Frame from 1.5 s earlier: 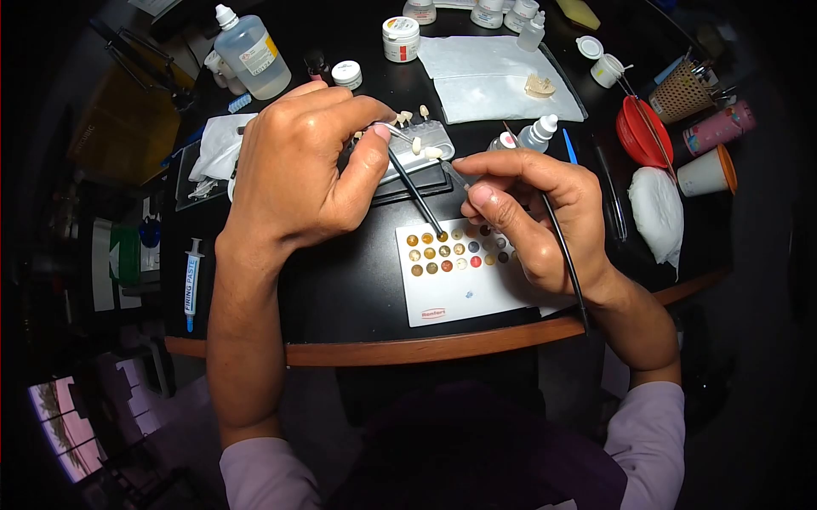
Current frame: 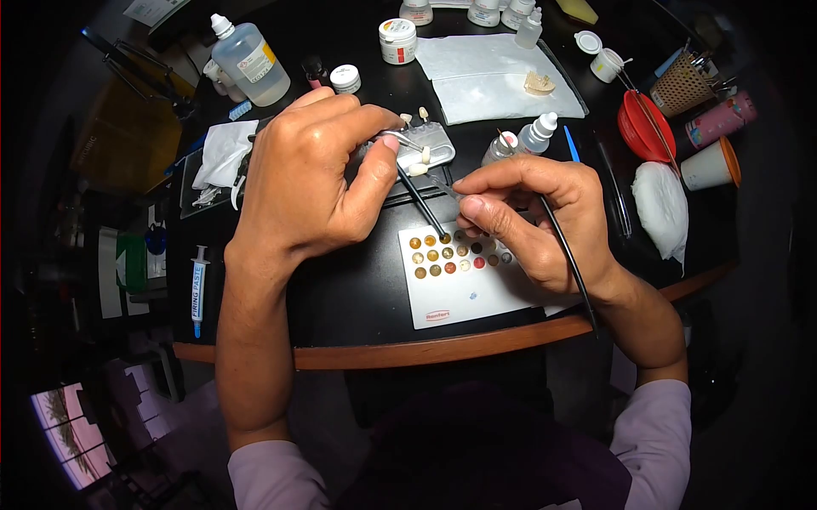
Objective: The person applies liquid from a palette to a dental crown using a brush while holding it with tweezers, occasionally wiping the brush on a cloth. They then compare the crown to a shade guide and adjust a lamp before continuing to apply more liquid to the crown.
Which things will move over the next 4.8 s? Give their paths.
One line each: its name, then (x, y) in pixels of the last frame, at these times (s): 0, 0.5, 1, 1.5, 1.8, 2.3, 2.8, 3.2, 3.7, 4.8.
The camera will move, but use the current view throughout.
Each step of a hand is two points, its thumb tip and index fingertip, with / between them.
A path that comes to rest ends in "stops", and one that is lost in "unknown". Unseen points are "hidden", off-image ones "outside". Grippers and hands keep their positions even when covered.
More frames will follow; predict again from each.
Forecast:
thin black-handled brush: (559, 235) (572, 232) (579, 227) (568, 230) (565, 229) (566, 228) (564, 227) (566, 228) (566, 227) (548, 250)
metal locking tweezers: (394, 134) (388, 110) (382, 119) (381, 120) (387, 125) (389, 126) (389, 127) (389, 127) (389, 127) (333, 143)
white dental crown: (425, 156) (427, 115) (417, 128) (417, 130) (421, 136) (425, 138) (425, 138) (425, 138) (425, 138) (335, 166)
single tooth shade tab: (437, 182) (450, 168) (456, 162) (451, 168) (447, 170) (446, 170) (445, 170) (445, 169) (444, 169) (468, 206)
left hand: (375, 143)/(389, 124) (416, 164)/(406, 101) (406, 167)/(390, 107) (414, 168)/(390, 106) (414, 174)/(395, 107) (413, 173)/(398, 108) unknown
right hand: (465, 207)/(456, 190) (478, 192)/(466, 179) (486, 185)/(475, 174) (482, 189)/(469, 177) (480, 191)/(467, 179) (477, 191)/(467, 178) (477, 193)/(467, 180) (475, 195)/(465, 180) (477, 195)/(467, 181) (491, 210)/(504, 205)

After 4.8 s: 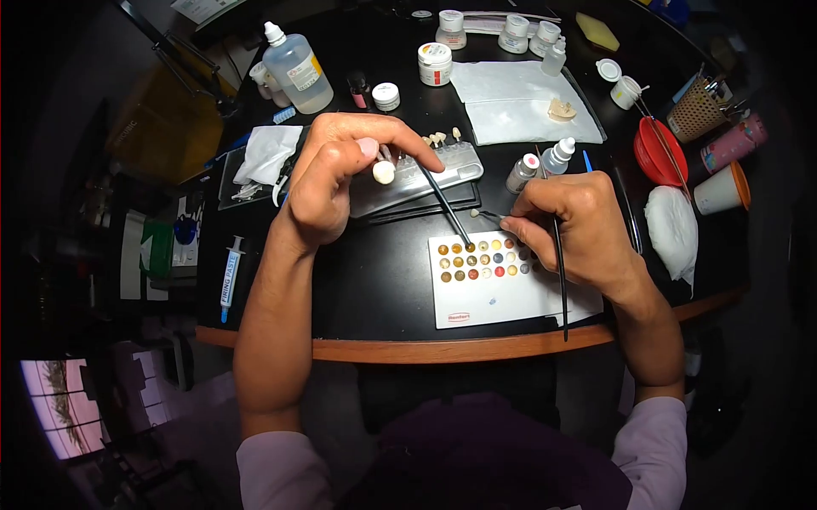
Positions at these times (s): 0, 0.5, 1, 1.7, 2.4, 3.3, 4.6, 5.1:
thin black-handled brush: (562, 261) (568, 259) (594, 275) (603, 300) (595, 301) (622, 260) (568, 300) (569, 300)
metal locking tweezers: (383, 152) (378, 157) (440, 185) (469, 211) (471, 210) (448, 185) (416, 160) (415, 162)
white dental crown: (383, 172) (381, 181) (458, 208) (487, 234) (488, 235) (463, 207) (483, 182) (480, 186)
left hand: (370, 160)/(426, 162) (358, 168)/(419, 163) (426, 210)/(472, 181) (455, 235)/(502, 201) (455, 233)/(504, 197) (434, 207)/(481, 177) (441, 173)/(458, 172) (440, 172)/(458, 171)
right hand: (513, 224)/(525, 219) (505, 218)/(526, 209) (543, 250)/(546, 236) (555, 273)/(571, 274) (545, 269)/(572, 281) (583, 249)/(595, 247) (531, 313)/(538, 299) (530, 313)/(539, 300)

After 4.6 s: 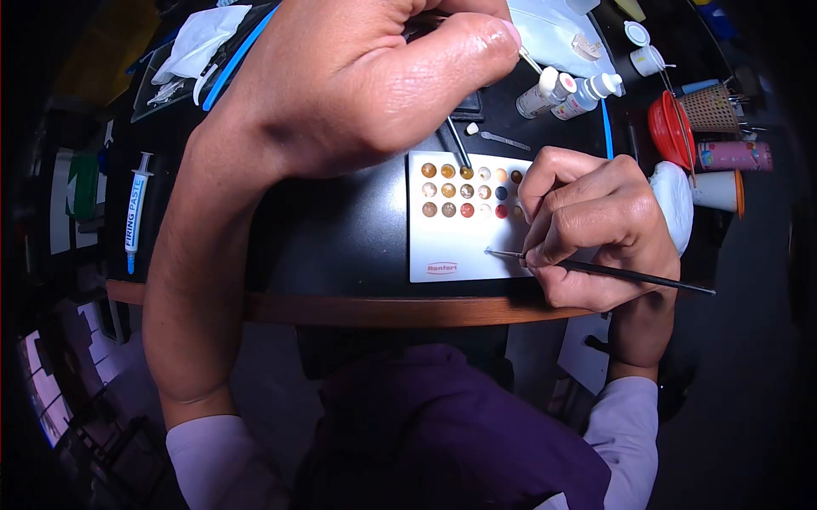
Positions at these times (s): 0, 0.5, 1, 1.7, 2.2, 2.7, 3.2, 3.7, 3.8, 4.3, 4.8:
thin black-handled brush: (600, 270) (600, 270) (683, 246) (674, 278) (676, 277) stops
metal locking tweezers: (440, 18) (440, 19) (532, 105) (545, 145) (546, 146) (547, 147) (548, 149) (549, 148) stops
white dental crown: (548, 79) (547, 82) (549, 130) (556, 173) (558, 175) (557, 177) (559, 178) stops
left hand: (484, 43)/(502, 55) (488, 39)/(506, 51) (504, 92)/(525, 86) (512, 133)/(532, 118) (499, 134)/(547, 115) (498, 134)/(550, 114) (508, 136)/(546, 116) (507, 136)/(551, 119) (506, 135)/(552, 117) (507, 136)/(555, 118) (509, 141)/(557, 118)
right hand: (547, 277)/(560, 262) (545, 277)/(561, 262) (632, 250)/(645, 234) (616, 228)/(643, 238) (627, 222)/(649, 237) (630, 226)/(654, 242) (630, 229)/(652, 245) (618, 235)/(652, 250) (619, 234)/(653, 249) stops

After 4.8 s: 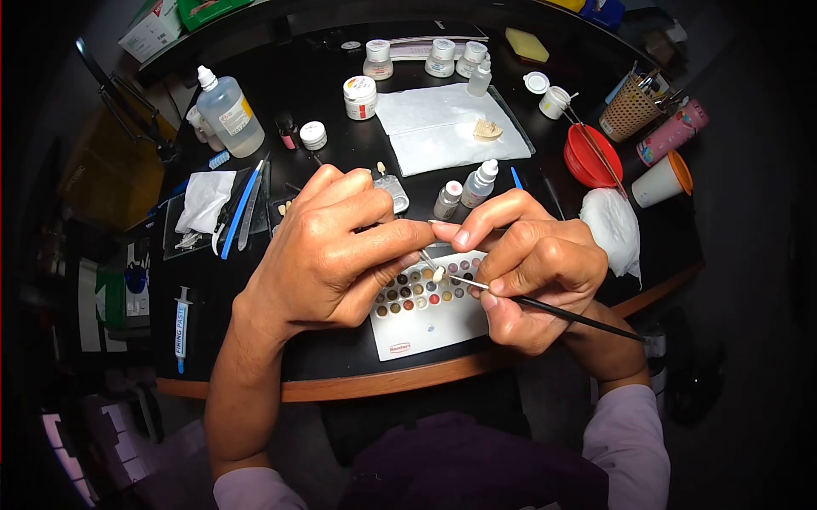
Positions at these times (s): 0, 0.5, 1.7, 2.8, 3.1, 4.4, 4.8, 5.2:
thin black-handled brush: (546, 307) (545, 309) (539, 311) (555, 279) (525, 304) (516, 315) (537, 331) (537, 337)
metal locking tweezers: (426, 258) (426, 258) (420, 244) (372, 205) hidden (378, 191) (403, 269) (403, 269)
white dental crown: (438, 274) (438, 273) (433, 254) (381, 218) (350, 181) (397, 198) (413, 291) (411, 294)
left hand: (396, 262)/(421, 237) (399, 259)/(422, 235) (415, 243)/(433, 237) (370, 203)/(398, 205) (330, 190)/(369, 175) (352, 195)/(392, 191) (388, 274)/(430, 256) (388, 281)/(432, 257)
right hand: (484, 291)/(505, 294) (484, 292)/(505, 294) (476, 290)/(495, 290) (492, 282)/(513, 281) (473, 319)/(476, 312) (468, 332)/(480, 320) (482, 313)/(500, 316) (469, 317)/(489, 320)

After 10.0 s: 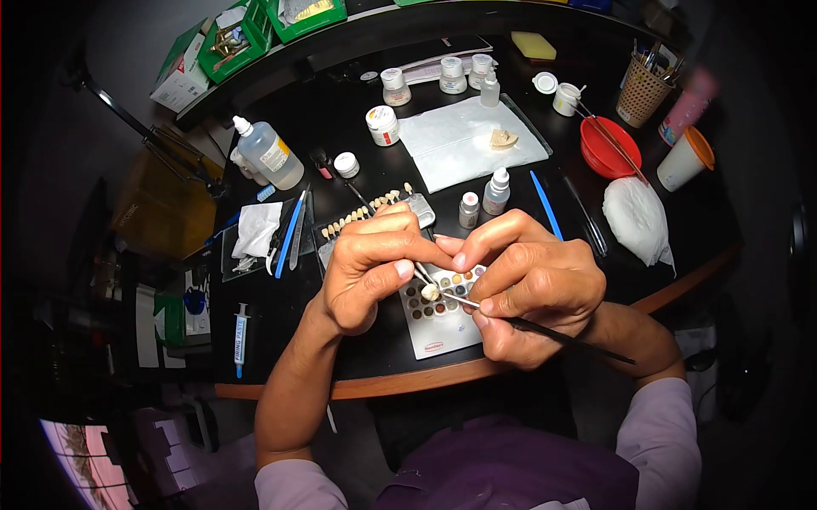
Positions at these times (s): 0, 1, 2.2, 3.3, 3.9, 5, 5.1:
thin black-handled brush: (536, 328) (535, 326) (536, 330) (537, 323) (550, 267) (529, 310) (527, 310)
metal locking tweezers: (421, 272) (423, 272) (423, 272) (421, 264) (408, 240) (432, 268) (431, 268)
white dental crown: (430, 292) (432, 293) (434, 291) (428, 281) (418, 250) (442, 280) (442, 280)
left hand: (407, 282)/(448, 258) (407, 286)/(448, 257) (408, 282)/(445, 258) (409, 266)/(447, 258) (396, 239)/(416, 234) (408, 267)/(426, 241) (407, 268)/(426, 241)
right hand: (484, 310)/(495, 313) (476, 308)/(488, 310) (480, 312)/(488, 314) (476, 308)/(487, 307) (490, 258)/(506, 257) (479, 294)/(490, 295) (478, 295)/(490, 296)

